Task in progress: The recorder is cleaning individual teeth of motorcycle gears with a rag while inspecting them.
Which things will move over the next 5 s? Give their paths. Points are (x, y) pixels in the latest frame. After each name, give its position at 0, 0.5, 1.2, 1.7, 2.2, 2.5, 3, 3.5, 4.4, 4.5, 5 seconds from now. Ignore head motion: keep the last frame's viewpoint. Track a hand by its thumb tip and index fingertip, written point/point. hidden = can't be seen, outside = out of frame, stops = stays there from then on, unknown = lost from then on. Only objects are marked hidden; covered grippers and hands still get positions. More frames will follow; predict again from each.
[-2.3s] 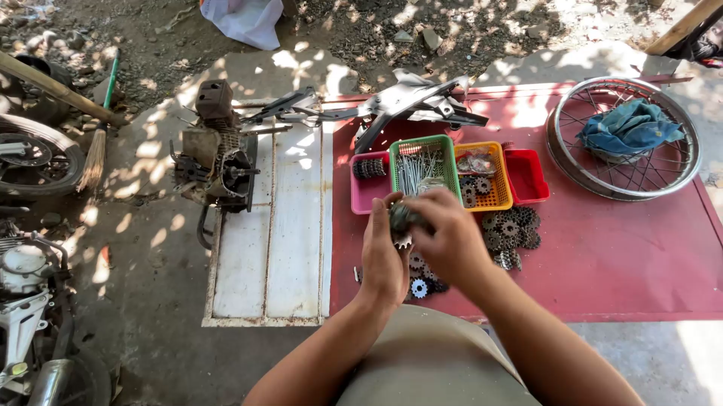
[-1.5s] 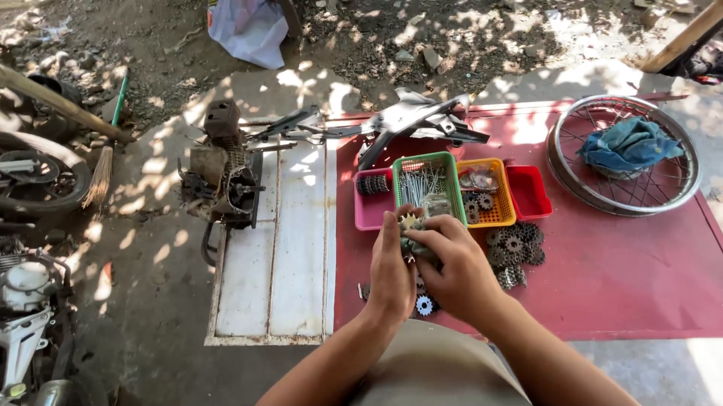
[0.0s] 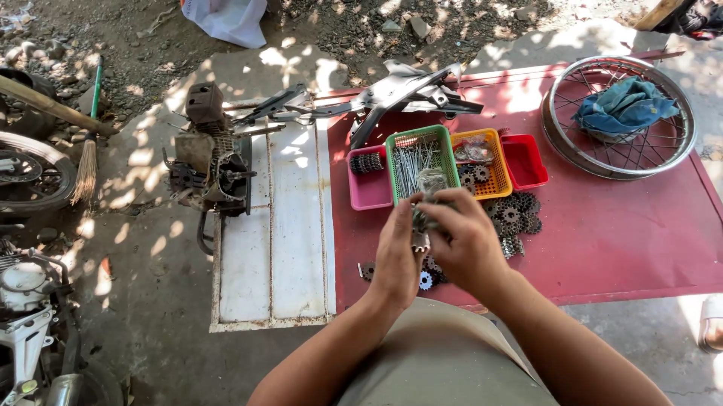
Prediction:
small metal sprocket: (419, 237) (409, 221) (405, 227) (409, 218) (413, 237) (410, 239) (411, 244) (406, 245) (407, 239) (409, 238) (417, 248)
grey-green rag: (424, 218) (447, 220) (425, 218) (410, 235) (423, 213) (422, 217) (423, 230) (420, 231) (426, 231) (429, 233) (429, 224)
left hand: (401, 205)/(430, 198) (385, 198)/(403, 192) (392, 196)/(423, 189) (392, 196)/(428, 186) (403, 202)/(435, 188) (402, 204)/(435, 189) (404, 216)/(440, 193) (398, 222)/(431, 196) (402, 219)/(438, 196) (402, 220)/(438, 196) (411, 224)/(446, 198)
right hand: (431, 221)/(419, 207) (443, 224)/(435, 204) (422, 225)/(417, 203) (404, 242)/(396, 232) (425, 214)/(417, 206) (419, 220)/(413, 214) (418, 230)/(415, 223) (412, 229)/(409, 222) (417, 227)/(412, 222) (419, 230)/(418, 221) (425, 217)/(422, 214)

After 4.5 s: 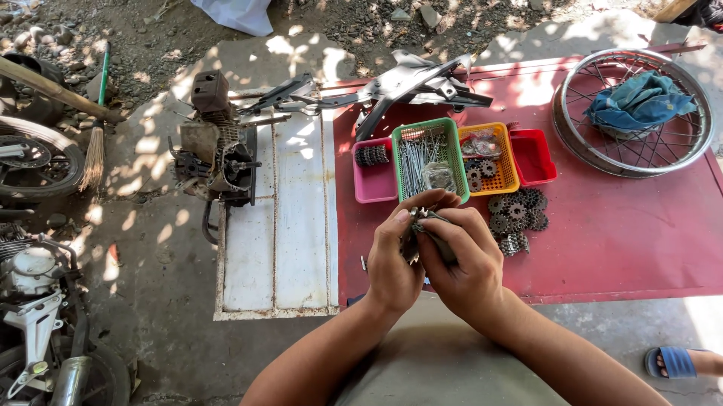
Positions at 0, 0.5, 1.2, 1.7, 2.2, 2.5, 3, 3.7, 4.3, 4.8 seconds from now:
small metal sprocket: (410, 236) (418, 246) (418, 243) (414, 241) (419, 215) (422, 236) (412, 212) (412, 220) (409, 214) (422, 219)
grey-green rag: (430, 231) (431, 222) (430, 221) (429, 218) (416, 230) (437, 211) (416, 228) (448, 215) (407, 228) (422, 234)
left hand: (403, 218)/(440, 193) (412, 222)/(448, 195) (411, 220)/(446, 191) (411, 215)/(445, 186) (403, 205)/(440, 180) (413, 204)/(449, 181) (390, 196)/(423, 169) (389, 195)/(414, 184) (388, 190)/(426, 180) (406, 199)/(449, 203)
right hand: (420, 228)/(419, 219) (426, 215)/(423, 212) (425, 215)/(422, 212) (424, 214)/(420, 209) (419, 225)/(415, 219) (430, 213)/(427, 206) (407, 244)/(404, 224) (439, 217)/(434, 206) (406, 237)/(397, 230) (437, 245)/(428, 222)

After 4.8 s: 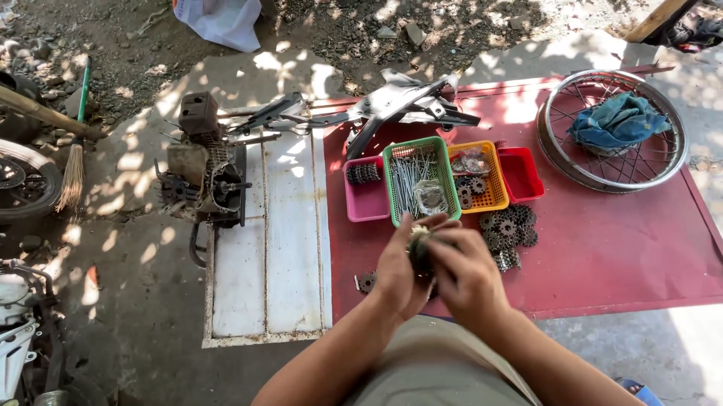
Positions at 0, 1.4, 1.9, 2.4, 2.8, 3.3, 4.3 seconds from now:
small metal sprocket: (418, 235) (406, 244) (402, 249) (399, 243) (398, 243) (424, 248) (433, 246)
grey-green rag: (419, 250) (434, 259) (430, 256) (416, 250) (439, 246) (444, 250) (455, 249)
left hand: (402, 215)/(444, 218) (392, 217)/(402, 227) (383, 219)/(390, 228) (381, 221)/(391, 225) (400, 228)/(406, 239) (413, 238)/(423, 246) (443, 248)/(437, 238)
right hand: (434, 262)/(425, 239) (427, 267)/(425, 242) (421, 261)/(411, 249) (414, 256)/(402, 237) (439, 239)/(425, 237) (443, 240)/(429, 245) (450, 249)/(433, 229)

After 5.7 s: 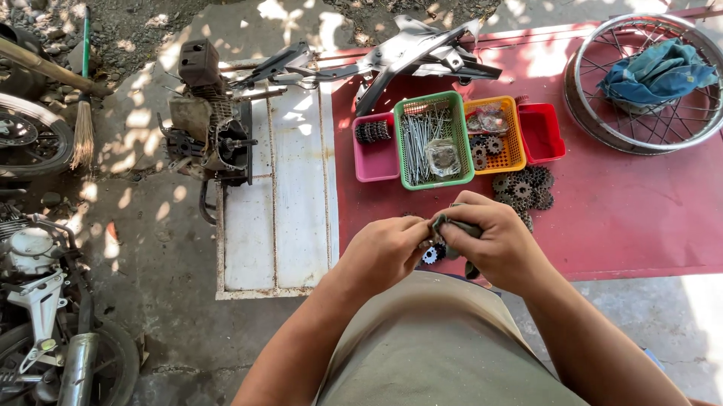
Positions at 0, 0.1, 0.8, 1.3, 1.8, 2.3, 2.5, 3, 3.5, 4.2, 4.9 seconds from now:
left hand: (424, 247)/(433, 231) (424, 246)/(432, 231) (422, 247)/(424, 234) (411, 244)/(410, 237) (414, 244)/(410, 236) (405, 246)/(403, 237) (412, 261)/(406, 247) (413, 245)/(411, 233) (425, 232)/(436, 220) (422, 228)/(431, 220) (423, 237)/(424, 231)
right hand: (445, 229)/(430, 226) (444, 222)/(430, 218) (441, 223)/(430, 215) (431, 224)/(426, 221) (435, 235)/(425, 228) (431, 230)/(422, 224) (445, 225)/(431, 218) (435, 230)/(431, 224) (451, 222)/(441, 215) (441, 229)/(431, 217) (435, 230)/(424, 219)

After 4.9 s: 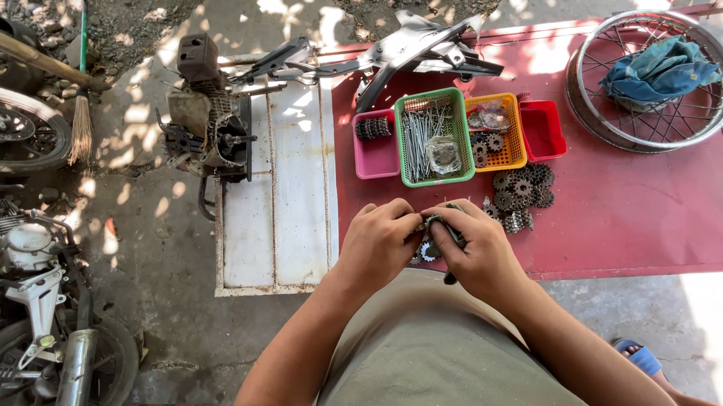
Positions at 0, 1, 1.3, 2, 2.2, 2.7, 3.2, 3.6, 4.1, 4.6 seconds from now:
small metal sprocket: (420, 227) (424, 227) (419, 223) (417, 219) (411, 224) (430, 225) (436, 217) (426, 222) (447, 220) (443, 223)
grey-green rag: (444, 231) (447, 226) (441, 227) (452, 223) (438, 223) (452, 220) (456, 226) (462, 223) (468, 229) (464, 230)
left hand: (420, 233)/(421, 227) (419, 232)/(426, 225) (421, 231)/(423, 224) (424, 224)/(430, 218) (419, 225)/(428, 220) (425, 228)/(429, 223) (426, 224)/(433, 219) (431, 217)/(439, 210) (438, 220)/(450, 214) (438, 221)/(444, 217)
right hand: (432, 226)/(421, 216) (436, 219)/(424, 217) (433, 221)/(420, 210) (458, 195)/(444, 202) (438, 220)/(425, 204) (445, 211)/(433, 206) (450, 221)/(438, 215) (461, 210)/(446, 209) (463, 219)/(450, 216) (460, 225)/(446, 217)

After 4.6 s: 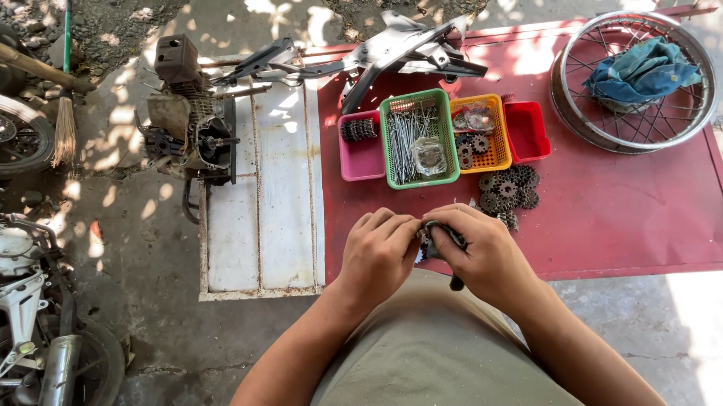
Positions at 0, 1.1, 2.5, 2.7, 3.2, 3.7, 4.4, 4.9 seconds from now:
small metal sprocket: (421, 229) (415, 226) (408, 221) (406, 221) (419, 223) (417, 225) (406, 226) (416, 220)
grey-green rag: (442, 237) (439, 235) (442, 226) (446, 225) (437, 222) (436, 232) (452, 225) (434, 223)
right hand: (437, 232)/(424, 223) (434, 213)/(428, 225) (440, 210)/(429, 211) (437, 215)/(426, 206) (430, 215)/(421, 207) (429, 228)/(422, 217) (444, 214)/(431, 204) (427, 213)/(417, 208)

